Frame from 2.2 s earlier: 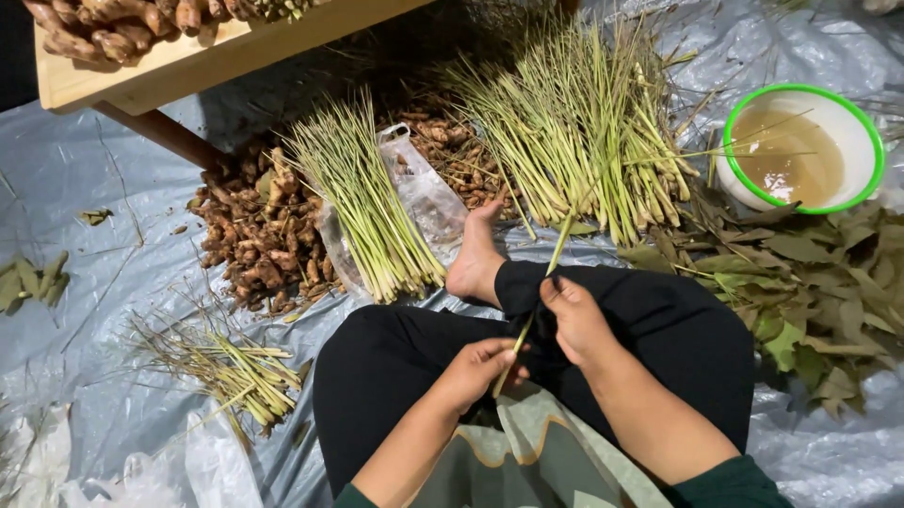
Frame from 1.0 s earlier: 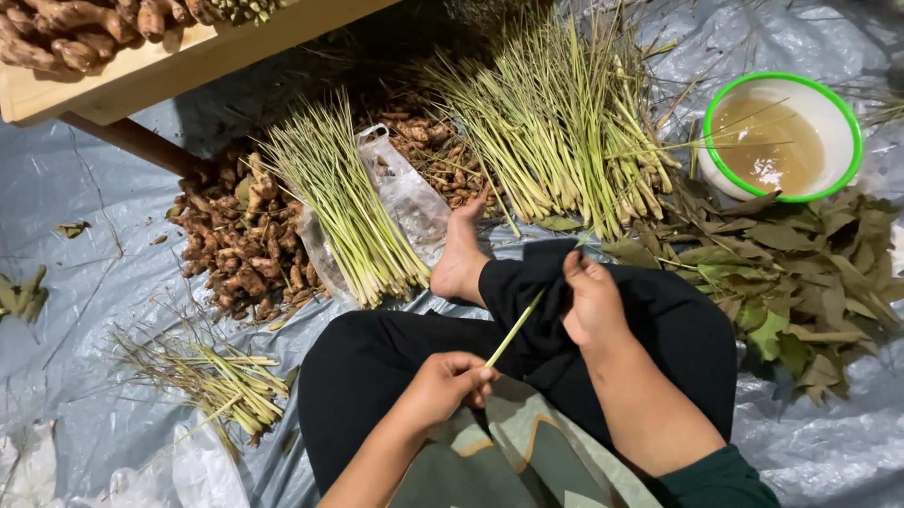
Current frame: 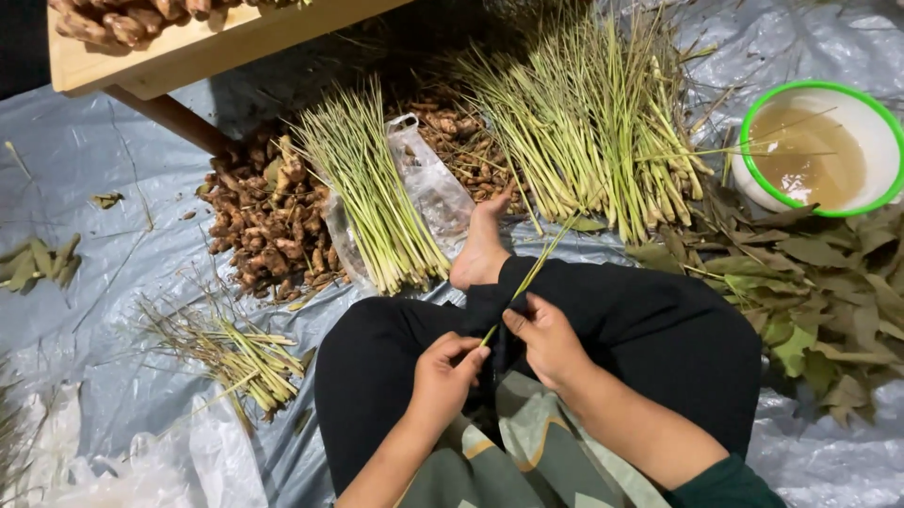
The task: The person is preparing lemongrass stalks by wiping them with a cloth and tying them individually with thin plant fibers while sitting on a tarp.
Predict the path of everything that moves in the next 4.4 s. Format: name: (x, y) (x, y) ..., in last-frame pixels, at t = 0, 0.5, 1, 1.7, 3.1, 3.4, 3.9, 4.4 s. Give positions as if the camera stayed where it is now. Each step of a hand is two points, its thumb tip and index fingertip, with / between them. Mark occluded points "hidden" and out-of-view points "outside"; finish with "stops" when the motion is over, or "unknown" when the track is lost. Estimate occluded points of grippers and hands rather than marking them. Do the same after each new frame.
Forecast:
black cloth: (508, 322) (556, 313) (676, 223) (544, 318) (523, 292) (523, 300) (540, 315) (550, 314)
lemongrass stalk: (525, 284) (537, 305) (451, 295) (541, 295) (523, 289) (525, 295) (525, 302) (534, 305)
left hand: (482, 353)/(485, 351) (476, 380)/(481, 373) (424, 378)/(426, 373) (492, 374)/(488, 373) (474, 370)/(484, 370) (480, 372)/(481, 373) (477, 373)/(477, 369) (484, 381)/(481, 380)
right hand: (505, 318)/(500, 305) (564, 276)/(562, 271) (720, 220)/(695, 205) (538, 301)/(535, 294) (548, 298)/(536, 284) (527, 314)/(524, 287) (542, 297)/(537, 274) (558, 288)/(553, 269)

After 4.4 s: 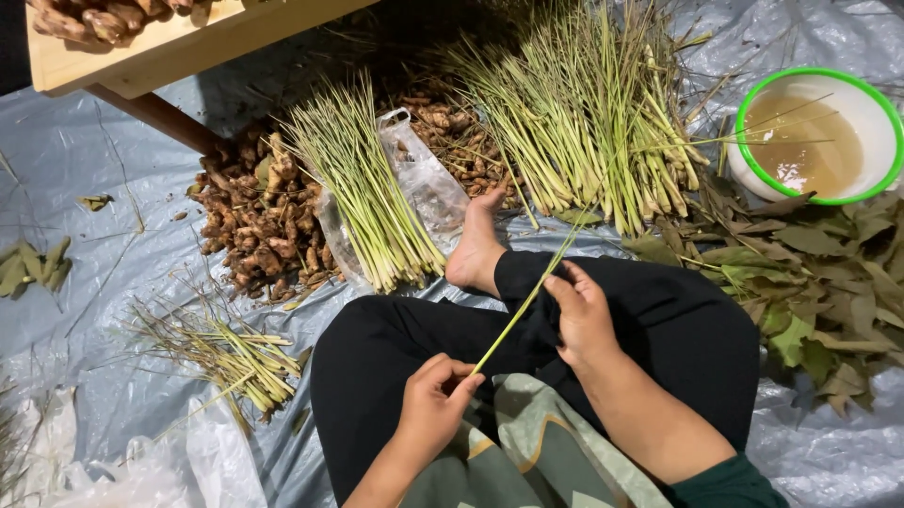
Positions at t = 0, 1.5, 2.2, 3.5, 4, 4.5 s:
black cloth: (544, 310) (549, 321) (653, 235) (497, 366) (545, 351) (556, 328)
lemongrass stalk: (527, 302) (552, 274) (541, 269) (376, 311) (329, 291) (367, 159)
left hand: (478, 379)/(474, 378) (505, 361)/(519, 366) (499, 349)/(511, 346) (364, 304)/(370, 296) (262, 280)/(247, 262) (382, 182)/(361, 158)
right hand: (550, 284)/(546, 265) (550, 277)/(543, 273) (689, 224)/(670, 215) (486, 351)/(496, 363) (542, 340)/(545, 347) (550, 314)/(544, 321)

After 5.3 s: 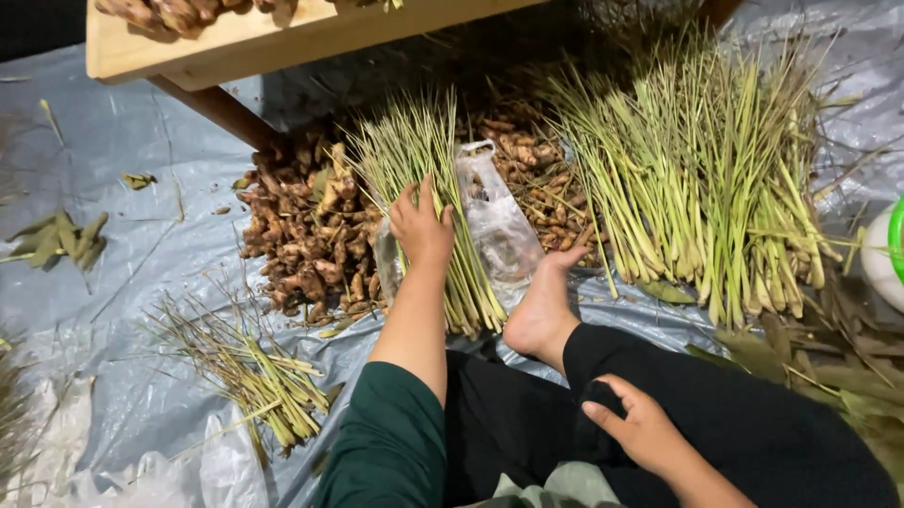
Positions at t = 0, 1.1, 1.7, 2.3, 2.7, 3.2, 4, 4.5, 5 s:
black cloth: (602, 402) (613, 309) (638, 338) (635, 377) (617, 377) (594, 383) (558, 395) (559, 406) (569, 402)
lemongrass stalk: hidden hidden (633, 232) (502, 300) (509, 296) (507, 285) (504, 308) (571, 311) (553, 286)
left hand: (446, 207)/(426, 175) (554, 349)/(551, 363) (549, 336)/(548, 324) (539, 348)/(542, 327) (550, 351)/(548, 327) (548, 353)/(550, 341) (547, 360)/(545, 352) (583, 377)/(576, 363) (580, 372)/(581, 363)
right hand: (590, 410)/(586, 393) (604, 278)/(611, 277) (625, 291)/(627, 276) (663, 353)/(664, 319) (649, 345)/(628, 330) (613, 365)/(598, 344) (560, 381)/(544, 391) (561, 391)/(541, 378) (568, 376)/(551, 373)

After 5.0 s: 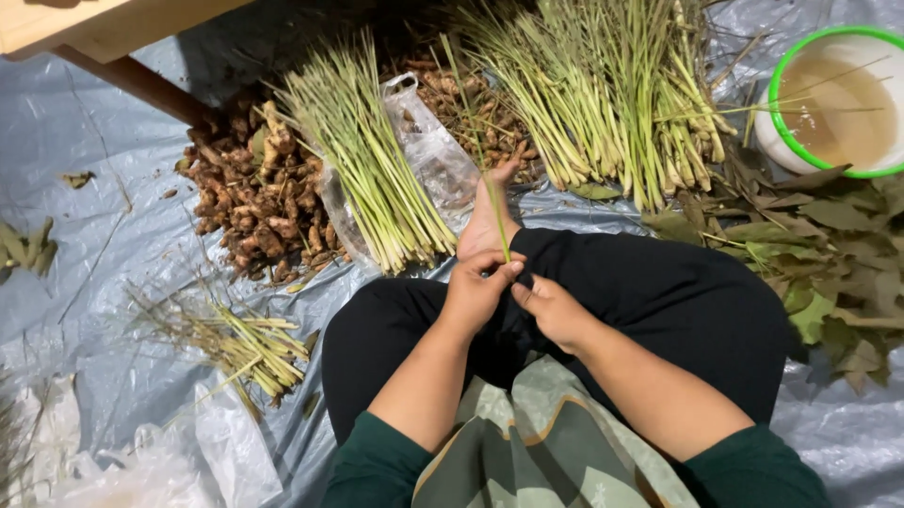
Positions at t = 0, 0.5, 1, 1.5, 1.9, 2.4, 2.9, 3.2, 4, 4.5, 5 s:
black cloth: (523, 308) (533, 294) (550, 282) (579, 268) (561, 279) (582, 276) (588, 260) (614, 211) (506, 292) (524, 285) (500, 299)
lemongrass stalk: (492, 198) (534, 213) (592, 207) (605, 216) (584, 220) (598, 228) (563, 291) (553, 288) (474, 242) (462, 241) (498, 247)
left hand: (523, 267)/(523, 259) (504, 253)/(496, 229) (545, 288)/(527, 279) (547, 307)/(538, 290) (539, 293)/(536, 287) (545, 322)/(544, 318) (517, 365)/(518, 367) (494, 364)/(493, 366) (491, 306)/(491, 300) (473, 294)/(475, 292) (493, 308)/(494, 306)
right hand: (518, 284)/(503, 286) (527, 249)/(524, 267) (559, 244)/(547, 241) (602, 231)/(591, 235) (568, 252)/(564, 261) (590, 238)/(583, 233) (607, 231)/(592, 237) (657, 185)/(638, 197) (507, 297)/(511, 255) (529, 262)/(529, 251) (510, 284)/(505, 278)

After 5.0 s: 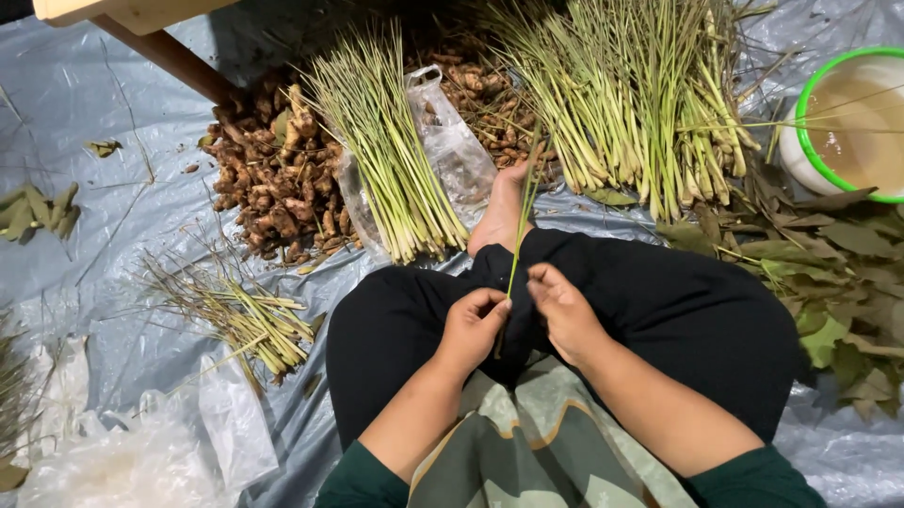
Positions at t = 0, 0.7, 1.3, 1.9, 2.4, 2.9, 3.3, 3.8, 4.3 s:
black cloth: (517, 299) (544, 283) (587, 278) (646, 233) (696, 227) (483, 327) (480, 329) (504, 310) (525, 291)
lemongrass stalk: (518, 247) (559, 255) (587, 268) (601, 289) (460, 262) (419, 252) (360, 246) (387, 162) hidden
left hand: (509, 308)/(510, 306) (527, 323)/(527, 320) (539, 344)/(532, 340) (540, 362)/(538, 358) (475, 295)/(477, 292) (453, 277)/(459, 277) (390, 251)/(398, 254) (416, 193)/(402, 175) (407, 204)/(396, 175)
right hand: (528, 284)/(523, 278) (557, 264)/(555, 258) (616, 234)/(613, 239) (689, 206)/(682, 215) (743, 211)/(712, 189) (475, 310)/(475, 308) (480, 327)/(486, 318) (508, 293)/(501, 293) (523, 274)/(516, 273)

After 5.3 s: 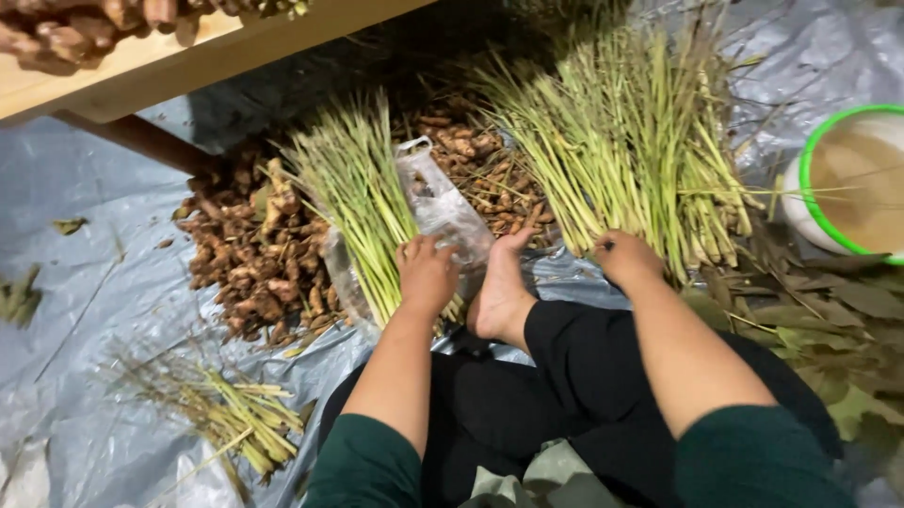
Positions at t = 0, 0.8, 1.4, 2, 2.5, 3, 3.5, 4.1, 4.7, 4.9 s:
black cloth: (605, 257) (593, 252) (572, 354) (571, 377) hidden hidden hidden hidden hidden hidden
lemongrass stalk with dry outer leaf: hidden (562, 173) (519, 200) (446, 288) (466, 260) (480, 261) (471, 274) (448, 289) (425, 301) (424, 286)
left hand: (455, 269)/(454, 251) (460, 260)/(459, 244) (482, 292)/(485, 281) (518, 337)/(510, 325) (520, 340)/(513, 333) (523, 343)/(517, 336) (531, 345)/(520, 336) (519, 340)/(516, 333) (496, 328)/(492, 325) (526, 346)/(520, 333)
right hand: (599, 252)/(597, 250) (577, 237)/(590, 234) (575, 310)/(570, 296) (545, 350)/(543, 335) (529, 371)/(523, 359) (537, 366)/(530, 366) (537, 358)/(539, 357) (543, 348)/(541, 349) (539, 345)/(541, 349) (542, 345)/(542, 341)

